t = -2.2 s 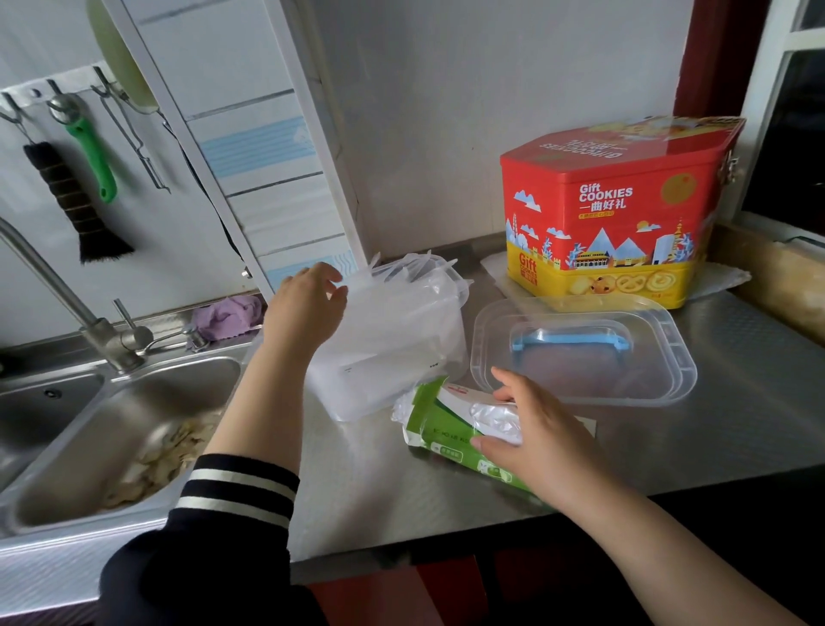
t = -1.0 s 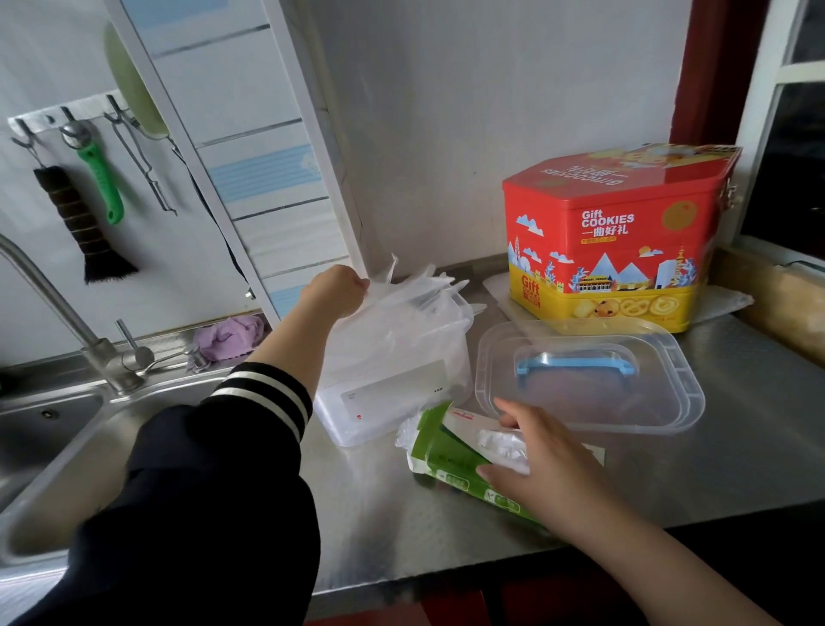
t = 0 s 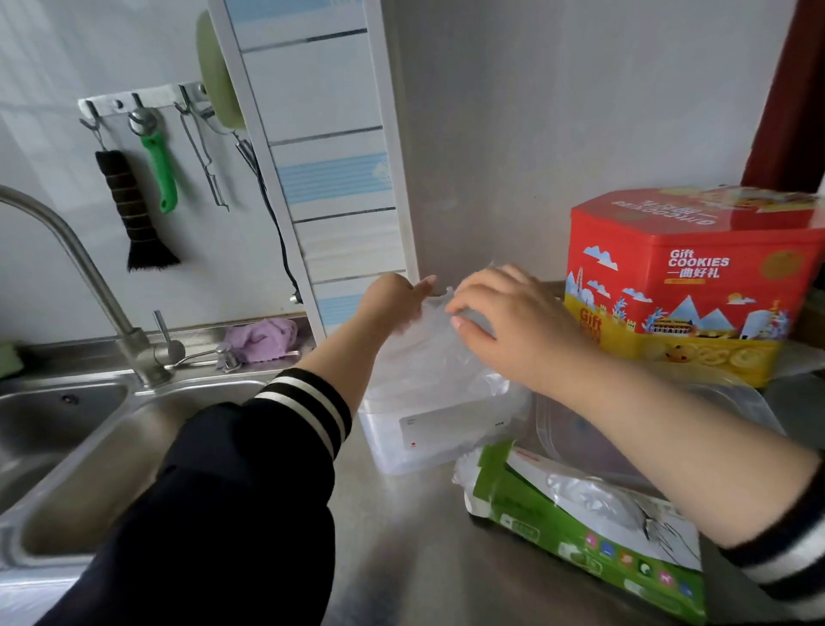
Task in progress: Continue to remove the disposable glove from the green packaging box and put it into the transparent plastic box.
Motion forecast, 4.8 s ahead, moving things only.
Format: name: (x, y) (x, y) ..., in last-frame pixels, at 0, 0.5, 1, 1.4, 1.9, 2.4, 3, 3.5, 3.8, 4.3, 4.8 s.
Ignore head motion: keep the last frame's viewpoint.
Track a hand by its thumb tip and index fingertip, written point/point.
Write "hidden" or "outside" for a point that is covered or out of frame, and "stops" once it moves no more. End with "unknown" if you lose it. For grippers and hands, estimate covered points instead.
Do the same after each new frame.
green glove packaging box: (586, 529) (586, 529) (586, 529) (586, 529) (586, 529) (593, 542) (602, 537) (606, 539) (604, 532) (611, 529) (581, 521)
clear disposable glove: (432, 342) (424, 341) (432, 368) (440, 370) (460, 366) stops
clear disposable glove: hidden hidden hidden hidden (585, 500) (569, 492) (590, 487) (605, 459) (620, 442) (625, 443) (619, 429)
left hand: (434, 275)/(415, 317) (421, 296)/(412, 276) (421, 394)/(410, 378) (403, 397)/(408, 368) (562, 442)/(546, 407) (593, 534)/(561, 440) (601, 536)/(570, 467) (599, 535)/(559, 454) (602, 541)/(565, 469) (622, 415)/(595, 381) (608, 347)/(603, 376)
right hand: (456, 314)/(452, 308) (424, 357)/(435, 330) (461, 398)/(436, 368) (469, 358)/(458, 341) (555, 485)/(577, 476) (562, 478)/(561, 488) (580, 452)/(589, 459) (629, 422)/(615, 428) (669, 398)/(645, 390) (658, 405)/(624, 405) (553, 532)/(626, 400)

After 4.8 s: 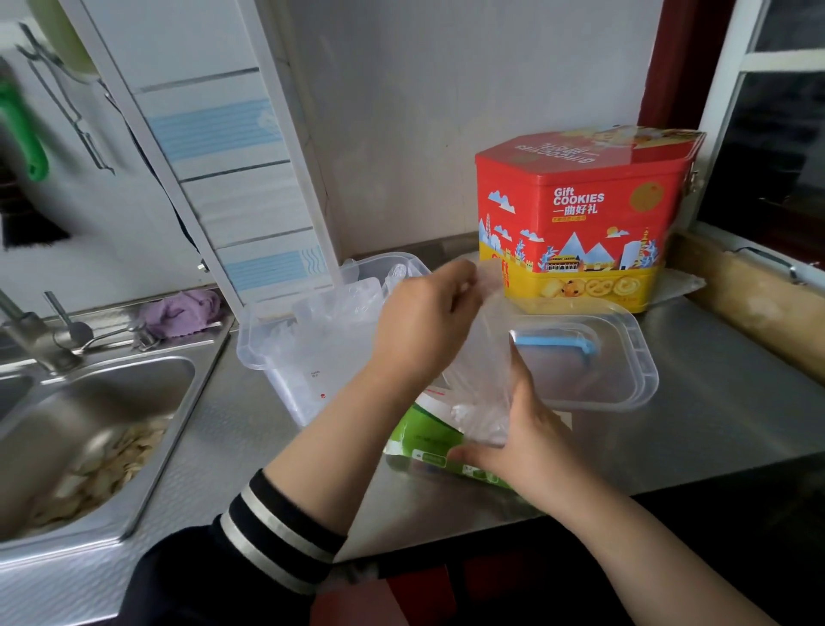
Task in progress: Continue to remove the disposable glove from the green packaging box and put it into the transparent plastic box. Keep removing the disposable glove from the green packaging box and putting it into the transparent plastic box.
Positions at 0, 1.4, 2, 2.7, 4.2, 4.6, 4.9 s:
green glove packaging box: (462, 441) (469, 438) (469, 438) (492, 446) (482, 442) stops
clear disposable glove: (480, 355) (332, 325) (360, 304) (360, 304) (360, 304) hidden hidden
clear disposable glove: hidden hidden (471, 411) (471, 408) (427, 342) (442, 298) (392, 239)
left hand: (481, 283)/(473, 309) (282, 327)/(285, 327) (363, 269)/(370, 263) (489, 452)/(464, 378) (337, 281)/(446, 329) (424, 271)/(426, 282) (340, 207)/(347, 218)
right hand: (442, 455)/(503, 331) (373, 334)/(382, 318) (396, 334)/(406, 334) (473, 381)/(468, 393) (463, 335)/(450, 300) (442, 376)/(462, 297) (385, 324)/(389, 278)

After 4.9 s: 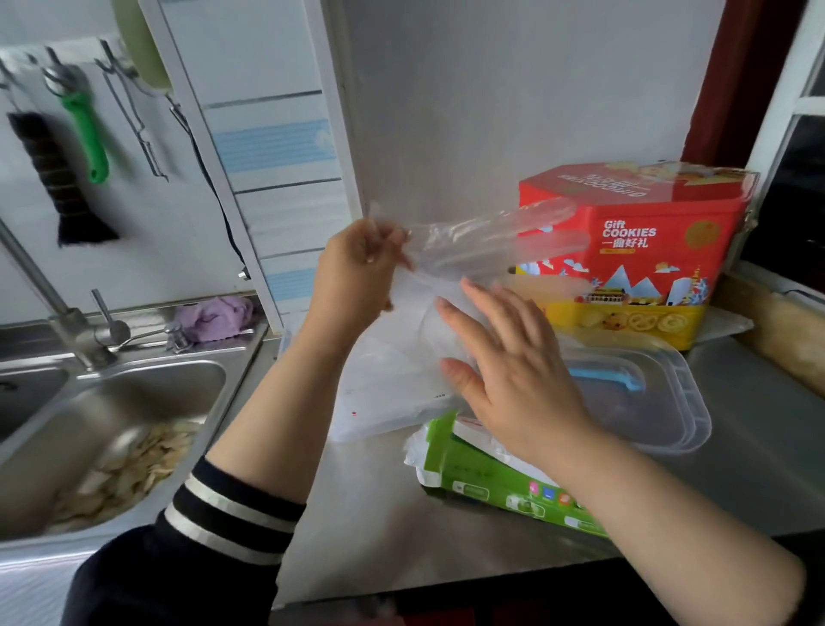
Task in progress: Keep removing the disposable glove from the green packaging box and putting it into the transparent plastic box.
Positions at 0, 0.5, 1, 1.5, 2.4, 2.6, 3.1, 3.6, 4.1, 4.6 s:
green glove packaging box: (513, 480) (513, 480) (513, 480) (513, 480) (513, 480) (524, 482) (534, 477) (538, 480) (528, 475) (528, 475)
clear disposable glove: (458, 265) (366, 313) (368, 327) (385, 324) (413, 340) (413, 340) (413, 340) (413, 340) (413, 340) hidden
clear disposable glove: hidden hidden hidden (528, 444) (510, 436) (501, 442) (531, 429) (544, 366) (553, 410) (520, 392)
left hand: (395, 228)/(400, 239) (330, 301)/(331, 279) (337, 338)/(335, 322) (350, 303)/(362, 316) (441, 331)/(447, 325) (523, 469)/(507, 416) (525, 478)/(504, 426) (525, 485)/(503, 433) (524, 361)/(491, 300) (525, 308)/(520, 288)
right hand: (439, 348)/(440, 300) (358, 329)/(377, 341) (381, 305)/(383, 322) (366, 312)/(393, 348) (469, 457)/(482, 433) (493, 427)/(493, 433) (534, 379)/(526, 396) (570, 312)/(558, 342) (556, 356)/(528, 363) (517, 359)/(521, 322)

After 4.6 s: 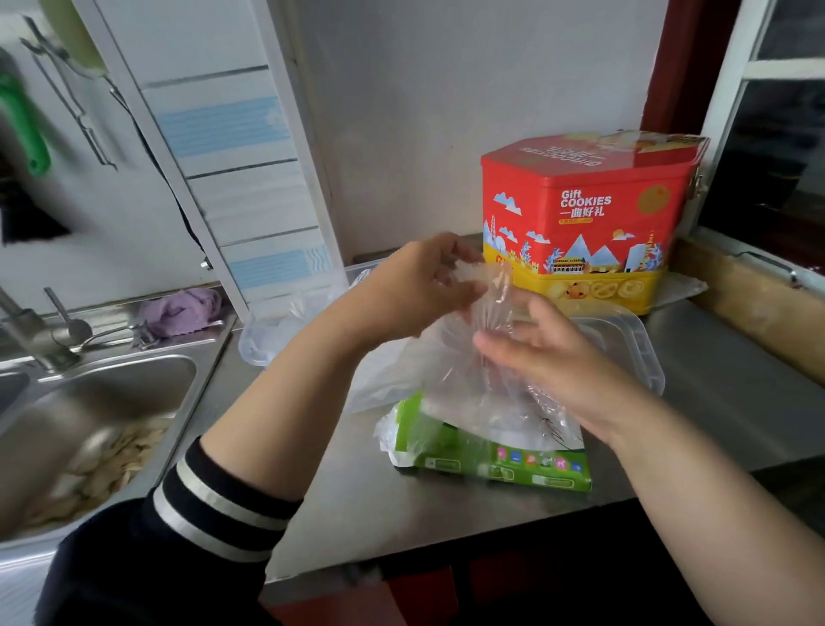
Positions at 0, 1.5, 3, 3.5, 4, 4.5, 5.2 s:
clear disposable glove: (480, 361) (357, 310) (344, 310) (344, 310) hidden hidden hidden
clear disposable glove: hidden (489, 413) (499, 306) (458, 327) (367, 237) (317, 308) (345, 311)
left hand: (482, 280)/(478, 260) (305, 308)/(320, 301) (467, 394)/(465, 380) (470, 295)/(474, 309) (338, 265)/(327, 218) (283, 311)/(285, 276) (276, 291)/(294, 250)
right hand: (472, 329)/(481, 294) (399, 268)/(401, 279) (552, 256)/(546, 249) (504, 335)/(496, 308) (351, 309)/(376, 267) (312, 319)/(343, 314) (430, 376)/(438, 376)

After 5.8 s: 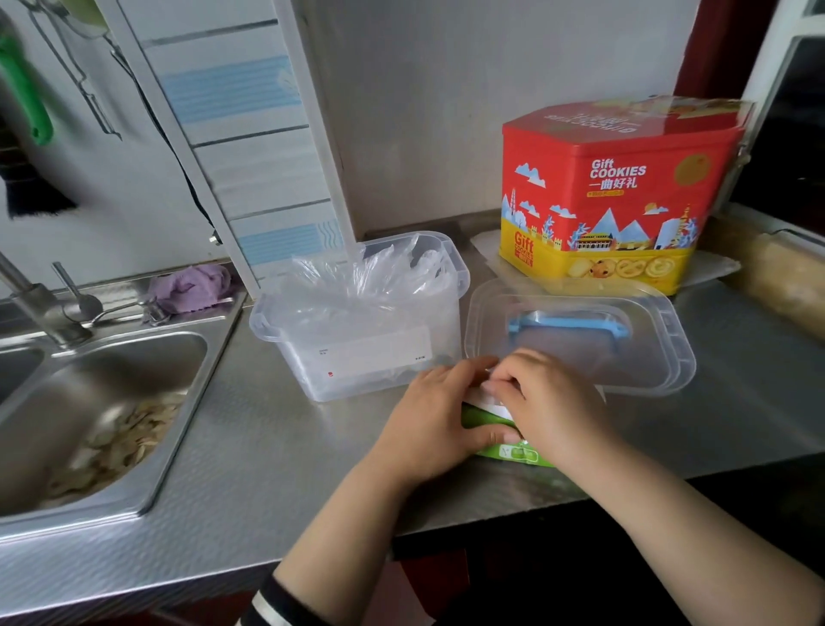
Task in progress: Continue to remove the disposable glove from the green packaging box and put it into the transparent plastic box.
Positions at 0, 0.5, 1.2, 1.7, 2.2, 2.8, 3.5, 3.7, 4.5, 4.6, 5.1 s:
green glove packaging box: (505, 426) (516, 429) (513, 427) (513, 427) (513, 427) (513, 427) (530, 431) (529, 431) (509, 426) stops
clear disposable glove: (487, 391) (516, 385) (582, 273) (506, 299) (359, 211) (332, 276) (366, 275) (366, 275) (366, 275) (366, 275) hidden
clear disposable glove: hidden hidden (520, 394) (520, 394) (520, 394) (520, 394) (503, 392) (511, 388) (519, 229) (455, 265) (414, 233)
left hand: (523, 436)/(500, 362) (522, 436)/(497, 387) (507, 402)/(496, 364) (487, 271)/(495, 291) (303, 223)/(294, 179) (304, 284)/(309, 274) (526, 428)/(496, 356) (529, 429)/(496, 365) (445, 320)/(466, 325) (335, 258)/(453, 288) (371, 196)/(375, 212)
right hand: (484, 377)/(491, 386) (482, 371)/(503, 351) (595, 241)/(588, 231) (498, 349)/(512, 297) (332, 295)/(347, 248) (340, 263)/(382, 292) (491, 375)/(492, 383) (496, 360)/(498, 374) (546, 238)/(550, 231) (500, 297)/(498, 281) (415, 336)/(420, 258)

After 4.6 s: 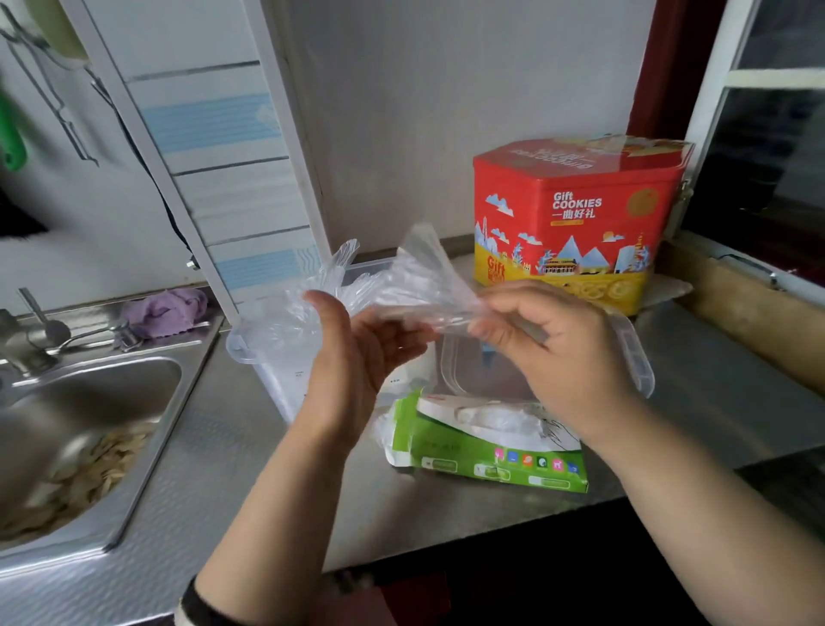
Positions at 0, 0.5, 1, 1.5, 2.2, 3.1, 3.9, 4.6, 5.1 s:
clear disposable glove: (425, 290) (382, 259) (323, 287) (328, 311) (354, 309) stops
clear disposable glove: hidden hidden hidden hidden (491, 416) (468, 413) (486, 397) (451, 339) (463, 281)
left hand: (311, 285)/(425, 312) (346, 226)/(350, 240) (287, 271)/(280, 265) (301, 342)/(321, 318) (369, 302)/(353, 330) (487, 444)/(478, 397) (486, 448)/(467, 400) (438, 305)/(451, 320) (418, 256)/(441, 250)
right hand: (468, 320)/(466, 305) (389, 358)/(393, 283) (286, 320)/(320, 312) (336, 342)/(342, 332) (401, 294)/(405, 308) (464, 400)/(471, 410) (507, 359)/(503, 359) (467, 359)/(472, 319) (431, 376)/(465, 307)

